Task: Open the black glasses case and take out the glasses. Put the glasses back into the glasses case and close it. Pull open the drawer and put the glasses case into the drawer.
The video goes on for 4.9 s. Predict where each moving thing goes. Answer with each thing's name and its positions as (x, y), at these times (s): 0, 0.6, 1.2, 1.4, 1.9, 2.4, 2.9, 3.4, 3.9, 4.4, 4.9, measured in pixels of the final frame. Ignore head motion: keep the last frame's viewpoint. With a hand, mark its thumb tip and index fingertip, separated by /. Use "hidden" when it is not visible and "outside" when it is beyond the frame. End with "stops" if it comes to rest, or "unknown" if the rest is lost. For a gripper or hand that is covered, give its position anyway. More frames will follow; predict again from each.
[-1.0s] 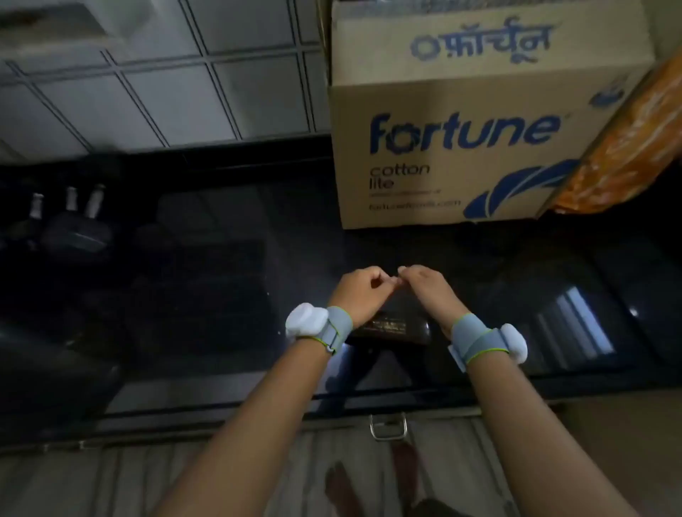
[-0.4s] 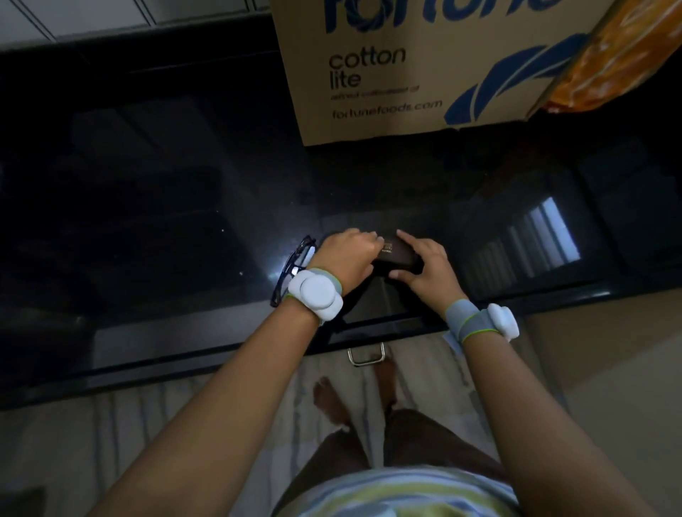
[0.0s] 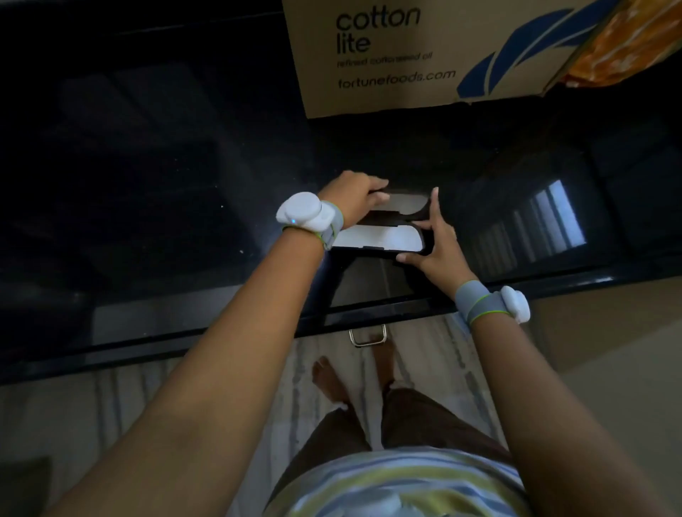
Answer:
black glasses case: (379, 227) (373, 228) (356, 226) (358, 226) (353, 230) (347, 233) (339, 261) (339, 261) (339, 261) (345, 241) (355, 284)
dark-framed glasses: (301, 243) (310, 233) (357, 235) (366, 238) hidden hidden hidden hidden hidden hidden hidden
cream drawer with metal handle: (368, 329) (368, 329) (368, 329) (368, 329) (368, 329) (368, 329) (363, 336) (372, 333) (385, 383) (383, 391) (383, 391)
left hand: (387, 194)/(385, 177) (313, 236)/(305, 241) (363, 228)/(351, 222) (368, 232)/(356, 227) (351, 222)/(346, 206) (341, 246)/(340, 238) (358, 342)/(355, 343) (366, 372)/(363, 367) (381, 444)/(378, 441) (343, 269)/(333, 247) (348, 302)/(338, 274)
right hand: (397, 259)/(438, 193) (395, 259)/(439, 190) (373, 258)/(406, 185) (372, 259)/(404, 186) (372, 257)/(375, 215) (371, 244)/(379, 208) (372, 350)/(367, 345) (379, 376)/(378, 368) (392, 442)/(397, 442) (368, 256)/(355, 220) (367, 291)/(355, 251)

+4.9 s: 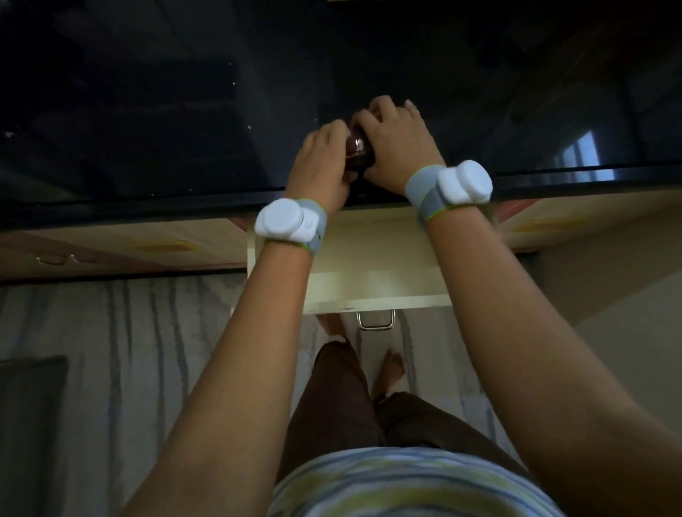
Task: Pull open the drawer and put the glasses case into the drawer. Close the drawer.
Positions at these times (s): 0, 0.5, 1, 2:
black glasses case: (357, 149) (362, 258) (373, 271) (373, 271)
cream drawer with metal handle: (375, 282) (375, 282) (375, 282) (373, 241)
left hand: (349, 169)/(342, 138) (352, 268)/(356, 256) (363, 248)/(366, 238) (318, 227)/(342, 237)
right hand: (369, 161)/(361, 120) (365, 278)/(361, 242) (372, 238)/(373, 234) (436, 228)/(401, 224)

